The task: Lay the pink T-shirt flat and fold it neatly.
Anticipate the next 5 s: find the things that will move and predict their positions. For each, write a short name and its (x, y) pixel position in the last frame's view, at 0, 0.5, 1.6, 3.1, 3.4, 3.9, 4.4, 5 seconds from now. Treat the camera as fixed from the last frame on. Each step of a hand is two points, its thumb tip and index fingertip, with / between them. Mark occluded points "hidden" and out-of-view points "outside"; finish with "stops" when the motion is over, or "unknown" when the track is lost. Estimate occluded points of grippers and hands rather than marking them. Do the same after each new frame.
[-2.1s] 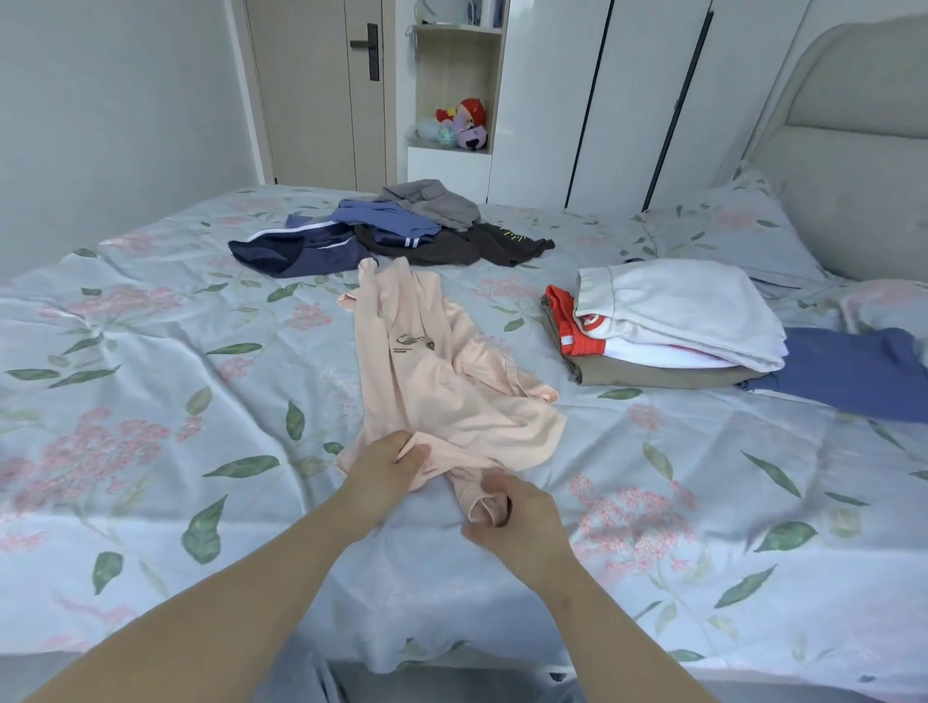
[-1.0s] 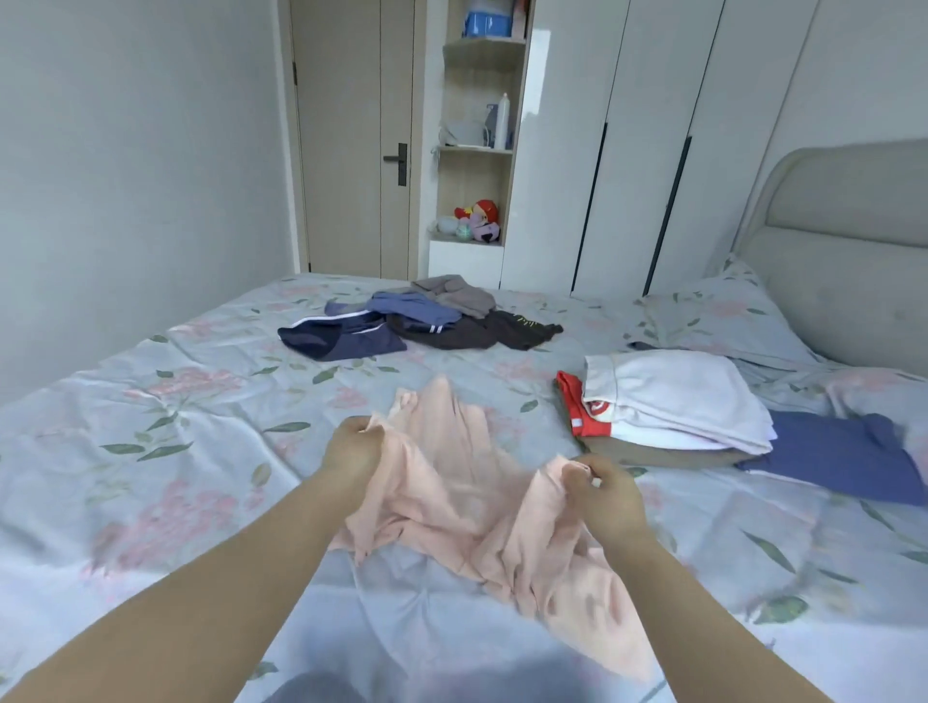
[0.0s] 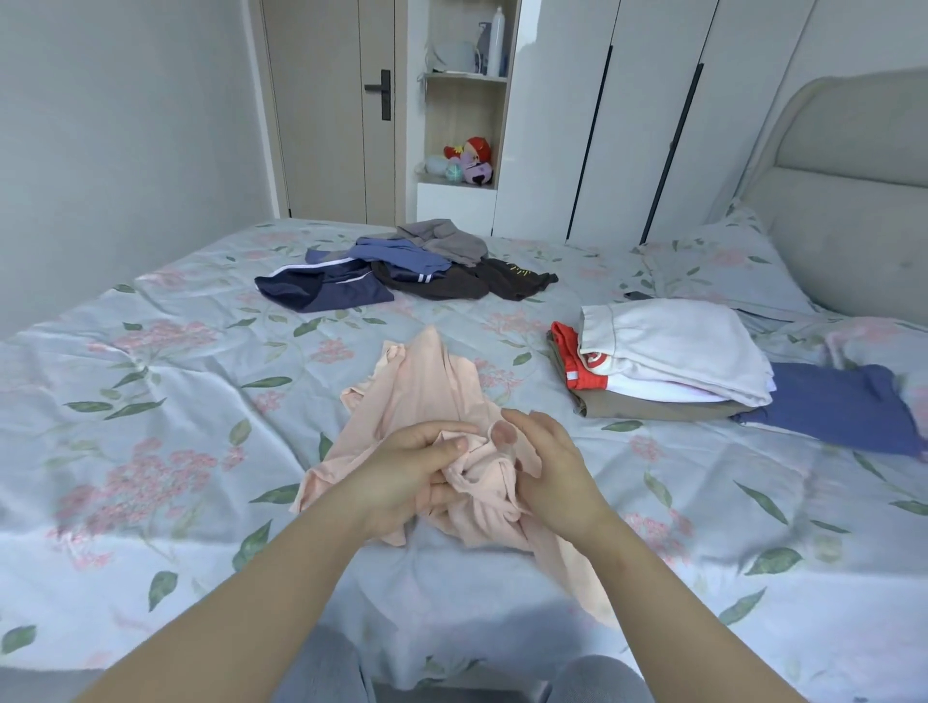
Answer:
pink T-shirt: (438, 423) (398, 464) (369, 290) outside outside (419, 325) (431, 368) (431, 415)
left hand: (464, 444)/(482, 437) (420, 278)/(419, 312) (252, 111)/(283, 38) unknown
right hand: (526, 475)/(495, 415) (482, 375)/(483, 368) outside unknown

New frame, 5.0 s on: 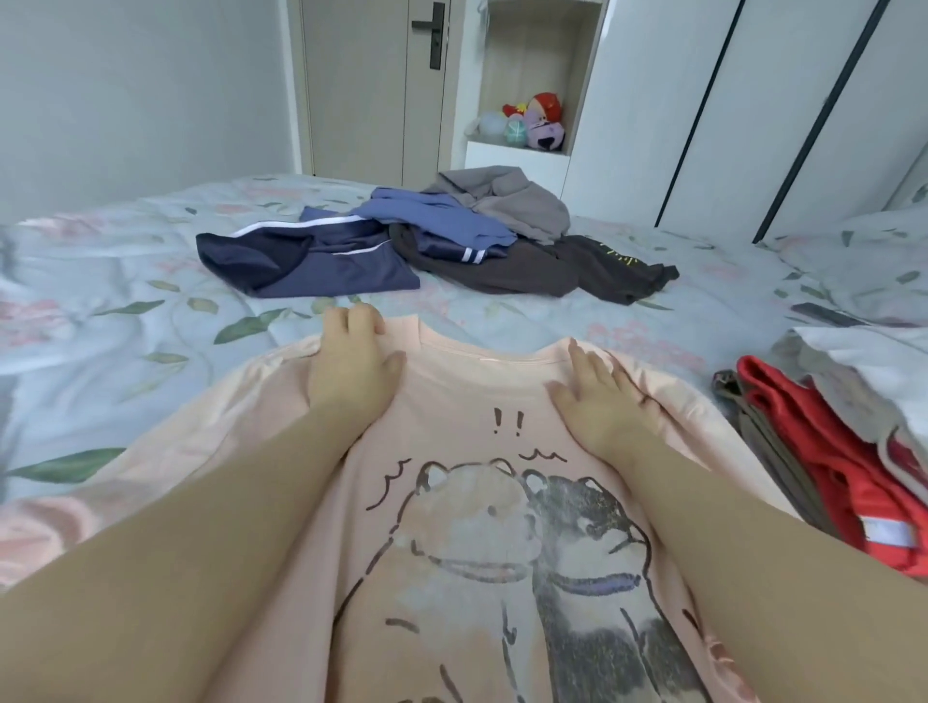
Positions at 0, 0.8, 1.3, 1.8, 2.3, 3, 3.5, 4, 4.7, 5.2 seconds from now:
pink T-shirt: (471, 529) (400, 563) (381, 563) (379, 561) (382, 574) (463, 589) (475, 593) (480, 575) (471, 580) (525, 620)
left hand: (400, 348)/(379, 327) (225, 397)/(242, 361) (68, 377)/(46, 412) outside (272, 404)/(293, 357) (492, 475)/(459, 419) (490, 476)/(460, 420) (490, 474)/(462, 420) (484, 471)/(459, 420) (621, 389)/(611, 363)
right hand: (552, 378)/(567, 338) (427, 449)/(444, 403) (427, 455)/(441, 408) (427, 454)/(441, 407) (433, 459)/(442, 411) (761, 411)/(761, 413) (819, 593)/(863, 564) (754, 466)/(788, 448) (712, 471)/(709, 485) (714, 667)/(734, 593)

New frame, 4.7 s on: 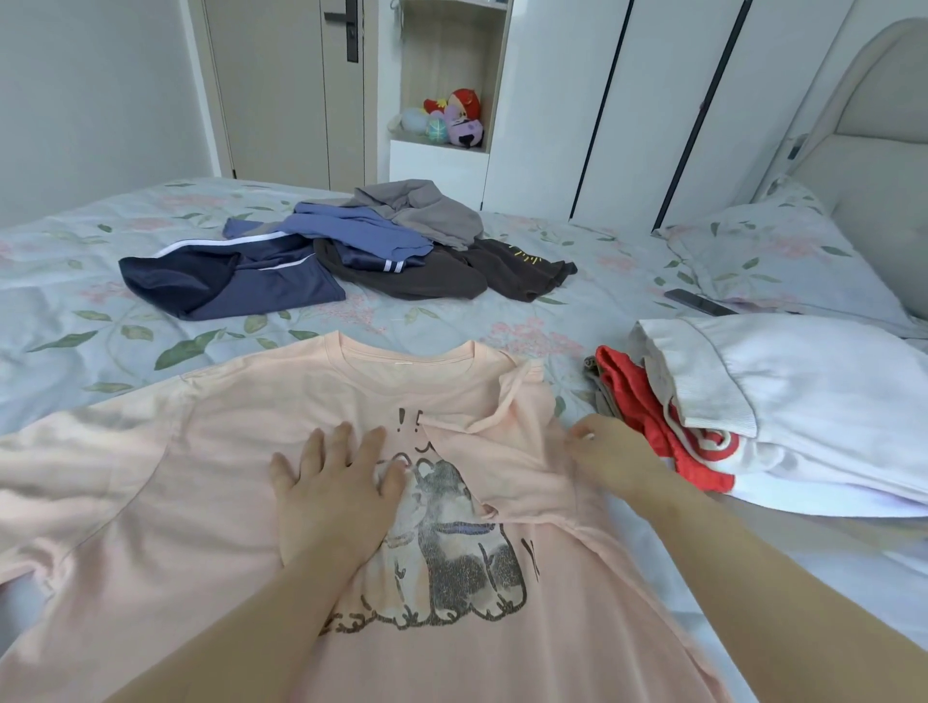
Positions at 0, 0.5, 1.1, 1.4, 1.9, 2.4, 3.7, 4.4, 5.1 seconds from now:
pink T-shirt: (392, 536) (426, 554) (488, 528) (481, 526) (421, 533) (349, 553) (360, 555) (370, 567) (436, 543)
left hand: (397, 455)/(378, 417) (497, 383)/(492, 363) (536, 327)/(528, 329) (527, 378)/(523, 359) (465, 418)/(468, 386) (138, 497)/(149, 463) (190, 481)/(182, 462) (267, 528)/(255, 476) (536, 449)/(534, 443)
right hand: (563, 436)/(565, 447) (544, 563)/(559, 516) (615, 508)/(632, 501) (621, 505)/(623, 496) (586, 509)/(587, 474) (322, 497)/(325, 457) (323, 498)/(329, 456) (384, 470)/(365, 455) (634, 530)/(651, 541)

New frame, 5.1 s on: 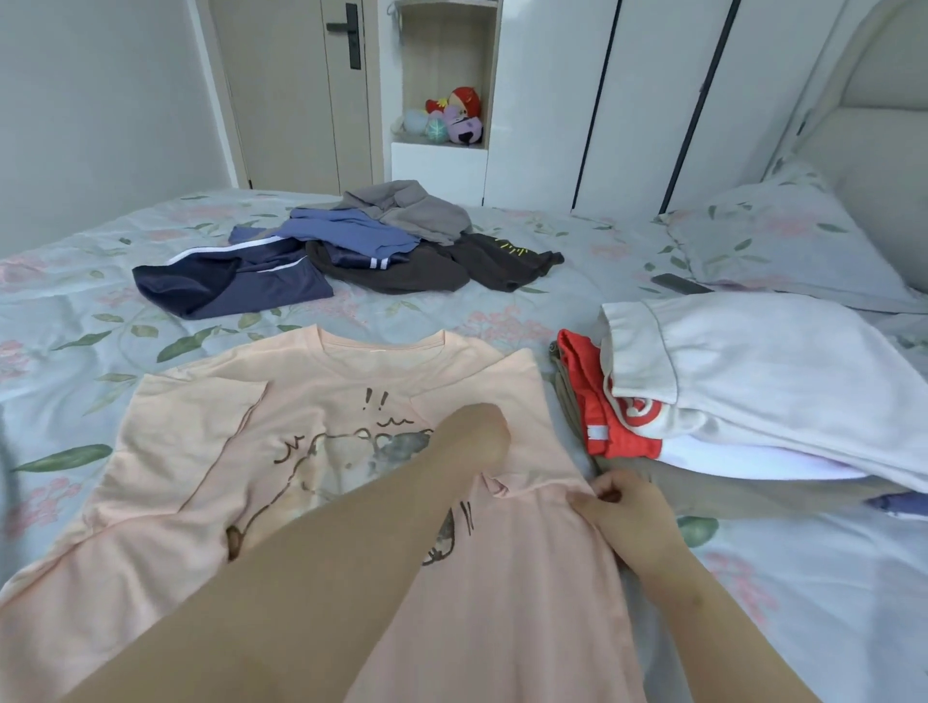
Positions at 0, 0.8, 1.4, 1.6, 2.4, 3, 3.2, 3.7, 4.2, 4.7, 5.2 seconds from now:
pink T-shirt: (392, 507) (377, 526) (229, 520) (209, 526) outside outside outside outside outside outside outside
left hand: (487, 424)/(491, 419) (445, 393)/(458, 375) (128, 420)/(151, 377) (196, 425)/(185, 395) outside outside outside (92, 596)/(87, 569) (50, 685)/(57, 672) outside outside
right hand: (569, 494)/(583, 503) (475, 439)/(486, 450) (93, 581)/(116, 513) (131, 593)/(138, 543) outside outside outside outside (326, 682)/outside outside outside

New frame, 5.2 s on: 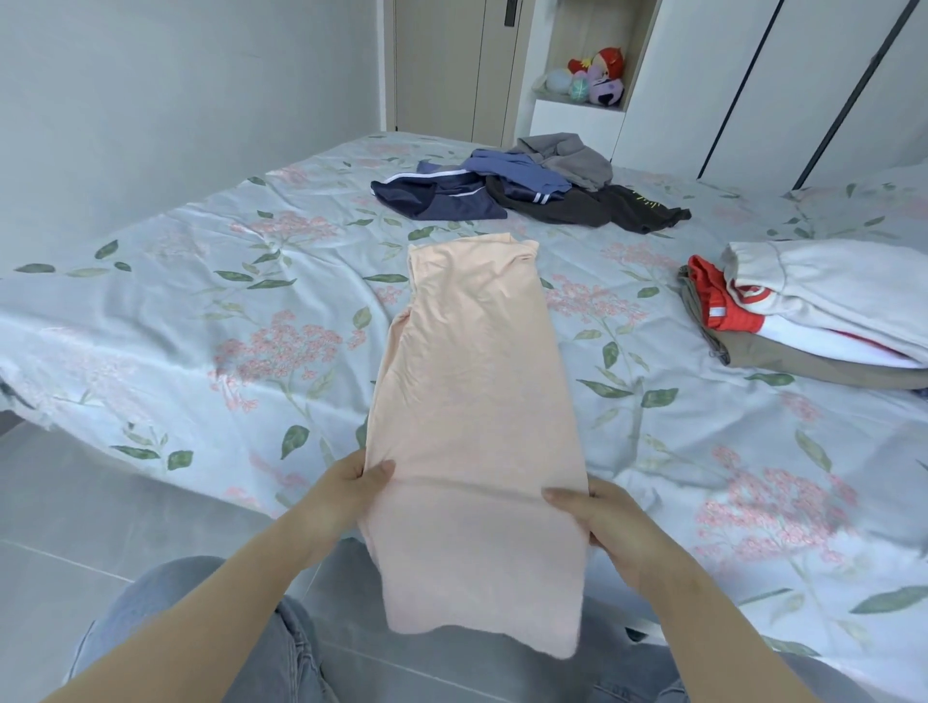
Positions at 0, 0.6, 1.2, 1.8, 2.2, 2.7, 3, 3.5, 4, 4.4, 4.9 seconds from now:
pink T-shirt: (478, 442) (480, 442) (475, 458) (477, 422) (479, 422) (479, 425) (475, 446) (474, 441) (469, 437) (466, 458) (465, 544)
left hand: (392, 457)/(408, 456) (421, 465)/(408, 470) (402, 462)/(405, 431) (398, 502)/(375, 454) (391, 462)/(390, 464) (405, 468)/(406, 469) (389, 479)/(377, 488) (382, 472)/(399, 481) (365, 461)/(368, 480) (378, 483)/(374, 458) (348, 416)/(388, 419)
right hand: (542, 494)/(534, 485) (546, 474)/(527, 472) (540, 538)/(525, 498) (559, 554)/(565, 556) (562, 517)/(573, 522) (553, 508)/(560, 501) (556, 517)/(560, 508) (543, 511)/(533, 491) (536, 509)/(534, 493) (546, 496)/(535, 494) (641, 530)/(585, 472)

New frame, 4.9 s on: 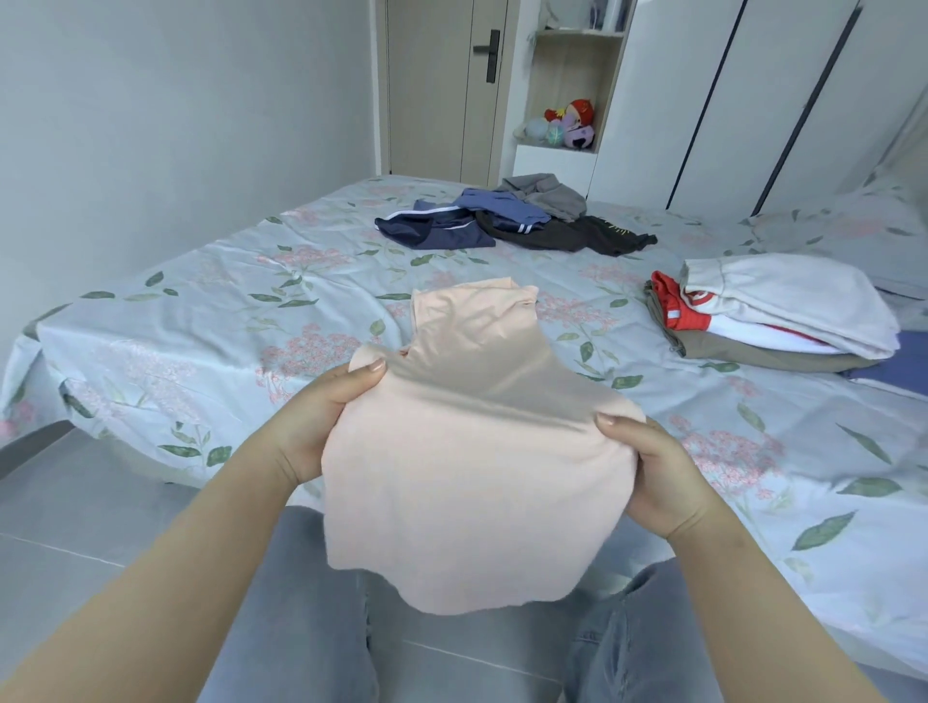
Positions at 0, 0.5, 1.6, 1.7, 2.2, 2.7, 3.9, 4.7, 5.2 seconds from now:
pink T-shirt: (476, 449) (491, 355) (479, 372) (479, 367) (483, 365) (475, 380) (469, 383) (471, 342) (469, 339)
left hand: (391, 370)/(417, 375) (423, 306)/(431, 315) (419, 293)/(417, 282) (413, 306)/(424, 289) (414, 340)/(443, 323) (416, 288)/(417, 298) (429, 288)/(424, 274) (421, 343)/(408, 342) (389, 366)/(379, 371)
right hand: (590, 427)/(556, 402) (562, 328)/(556, 328) (534, 306)/(534, 284) (555, 323)/(547, 298) (567, 372)/(540, 358) (534, 315)/(531, 313) (514, 300)/(523, 296) (542, 372)/(548, 367) (560, 387)/(558, 390)

